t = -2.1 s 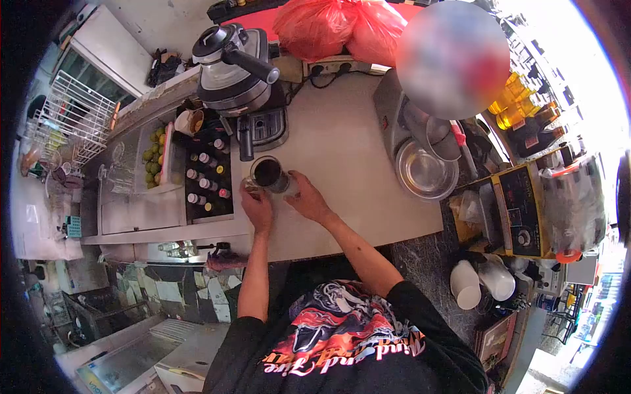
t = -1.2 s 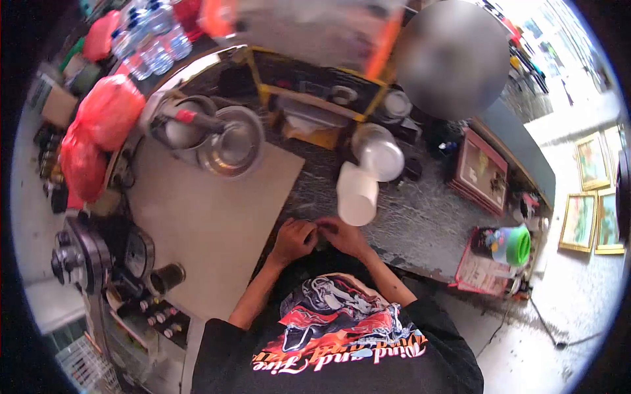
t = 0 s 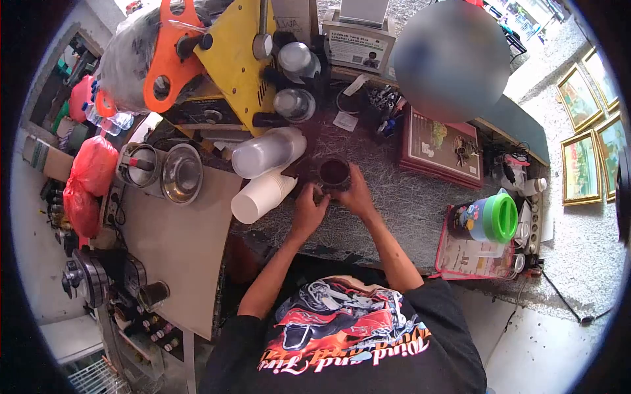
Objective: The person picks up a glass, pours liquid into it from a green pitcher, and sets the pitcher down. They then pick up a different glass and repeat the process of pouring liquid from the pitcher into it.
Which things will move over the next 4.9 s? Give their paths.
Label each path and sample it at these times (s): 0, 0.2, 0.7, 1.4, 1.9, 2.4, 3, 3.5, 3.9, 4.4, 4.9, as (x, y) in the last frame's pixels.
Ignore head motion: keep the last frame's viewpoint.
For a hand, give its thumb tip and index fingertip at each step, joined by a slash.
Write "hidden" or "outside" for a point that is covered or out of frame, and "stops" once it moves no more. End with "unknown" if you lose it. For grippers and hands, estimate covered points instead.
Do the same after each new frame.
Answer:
glass mug of dark drink: (334, 175) (332, 184) (319, 219) (256, 228) (216, 237) (189, 246) (170, 272) (172, 307) (174, 312) stops
left hand: (329, 195)/(319, 192) (325, 202)/(315, 199) (311, 233)/(305, 211) (251, 244)/(247, 226) (213, 254)/(209, 244) (195, 261)/(190, 253) (180, 282)/(179, 290) (181, 316)/(174, 314) (181, 326)/(174, 322) (182, 326)/(174, 319) (188, 318)/(176, 318)
right hand: (329, 190)/(343, 162) (329, 200)/(340, 172) (313, 233)/(325, 204) (254, 243)/(258, 216) (221, 249)/(216, 222) (195, 258)/(185, 237) (178, 278)/(164, 263) (184, 308)/(167, 294) (184, 311)/(167, 299) (186, 307)/(170, 298) (191, 300)/(179, 295)

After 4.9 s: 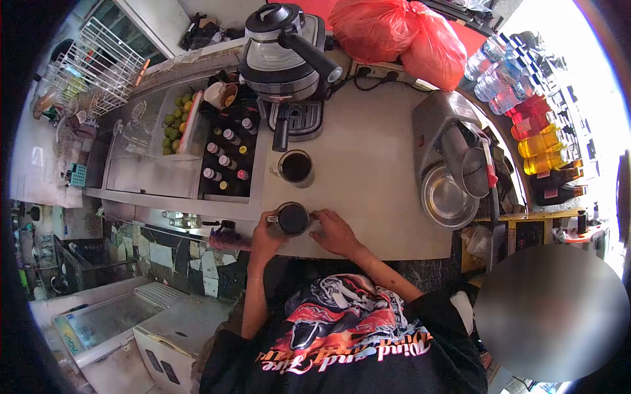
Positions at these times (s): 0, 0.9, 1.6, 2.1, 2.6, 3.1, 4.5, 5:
clear glass mug: hidden hidden hidden hidden outside outside (431, 384) (429, 379)
left hand: (289, 234)/(278, 213) (285, 238)/(276, 236) (393, 266)/(389, 261) (404, 341)/(406, 336) (405, 353)/(406, 348) (409, 362)/(409, 359) (423, 391)/(445, 386) (418, 386)/(432, 378)
right hand: (314, 233)/(314, 214) (317, 234)/(317, 211) (395, 272)/(397, 264) (398, 370)/(402, 369) outside outside outside outside

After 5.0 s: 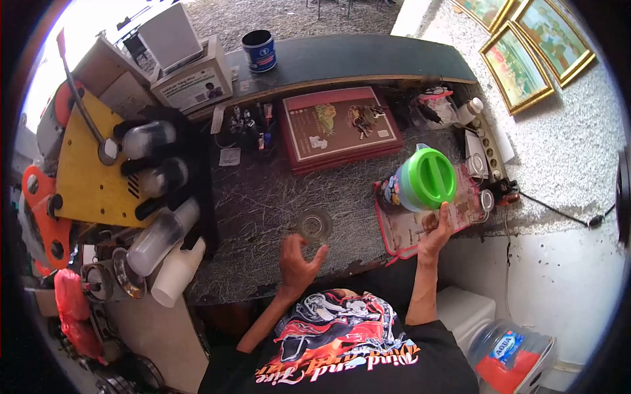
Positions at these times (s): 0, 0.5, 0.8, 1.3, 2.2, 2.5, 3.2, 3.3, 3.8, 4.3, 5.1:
plastic pitcher with green lid: (421, 182) (404, 191) (395, 211) (375, 227) (366, 227) stops
left hand: (321, 248)/(301, 233) (322, 250)/(329, 244) stops
right hand: (447, 202)/(436, 218) (440, 201)/(436, 220) (427, 218)/(432, 238) (394, 233)/(406, 241) (376, 233)/(393, 238) (376, 234)/(391, 235) (375, 232)/(390, 233) (374, 232)/(390, 233) (375, 236)/(389, 238) stops

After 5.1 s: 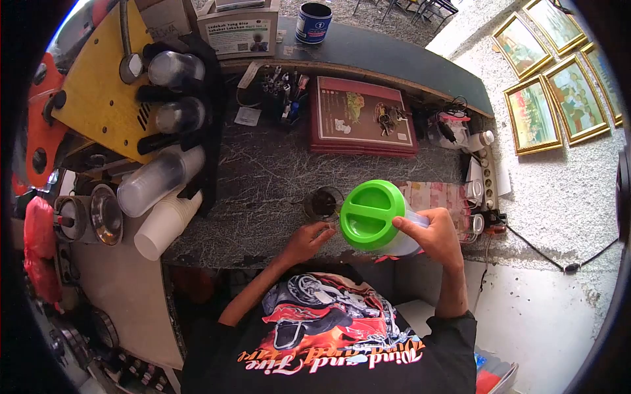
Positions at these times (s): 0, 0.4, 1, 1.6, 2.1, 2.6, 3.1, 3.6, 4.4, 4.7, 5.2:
clear glass mug: (322, 205) (322, 205) (322, 205) (322, 205) (322, 205) (322, 205) (322, 205) (322, 205) (292, 193) (263, 180) (253, 172)
plastic pitcher with green lid: (379, 217) (378, 216) (376, 217) (375, 217) (376, 216) (398, 212) (433, 199) stops
left hand: (332, 232)/(332, 228) (332, 232)/(332, 228) (331, 233)/(331, 230) (330, 233)/(331, 229) (331, 233)/(333, 229) (331, 234)/(332, 230) (330, 231)/(333, 230) (327, 233)/(329, 229) (291, 213)/(283, 196) (266, 194)/(258, 187) (247, 198)/(242, 192)
right hand: (396, 222)/(403, 229) (394, 222)/(402, 229) (392, 222)/(399, 229) (390, 222)/(399, 229) (394, 221)/(398, 228) (435, 210)/(428, 226) (463, 220)/(454, 219) (455, 237)/(458, 241) (305, 212)/(305, 181) (275, 199)/(280, 169) (299, 211)/(299, 198)

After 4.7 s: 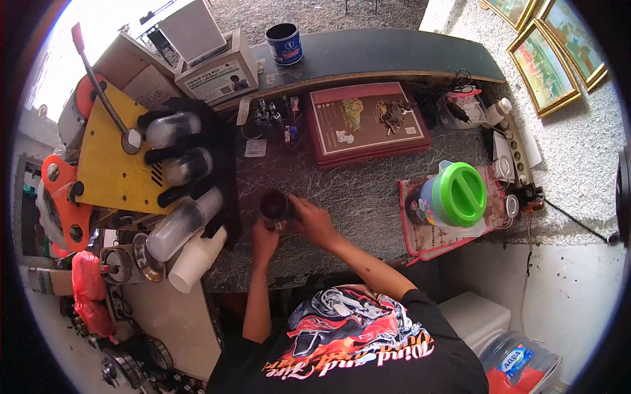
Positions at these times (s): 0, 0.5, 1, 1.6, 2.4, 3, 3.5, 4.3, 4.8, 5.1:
clear glass mug: (507, 206) (507, 206) (507, 206) (511, 214) (326, 241) (329, 228) (328, 223) stops
plastic pitcher with green lid: (451, 197) (451, 197) (451, 197) (451, 197) (451, 197) (451, 197) (451, 197) (410, 207) (377, 221) (372, 220)
left hand: (283, 219)/(276, 213) (268, 226)/(262, 220) (322, 234)/(319, 232) (335, 244)/(333, 239) (331, 256)/(316, 225) (340, 240)/(320, 217) (345, 234)/(315, 213) (338, 248)/(337, 244) stops
right hand: (292, 223)/(290, 194) (316, 229)/(316, 217) (498, 226)/(501, 224) (503, 207)/(522, 201) (343, 226)/(336, 222) (336, 240)/(339, 215) (471, 230)/(482, 228) (444, 205)/(453, 226) (384, 229)/(411, 230) (372, 228)/(404, 226)

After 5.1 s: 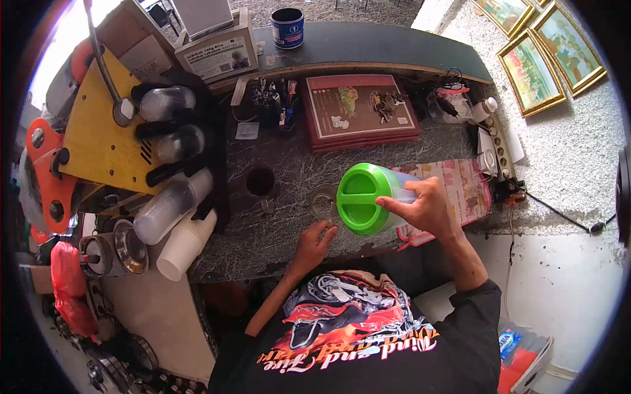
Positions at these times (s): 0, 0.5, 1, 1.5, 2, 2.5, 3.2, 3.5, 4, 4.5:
right hand: (380, 204)/(407, 204) (375, 202)/(400, 199) (372, 201)/(397, 197) stops

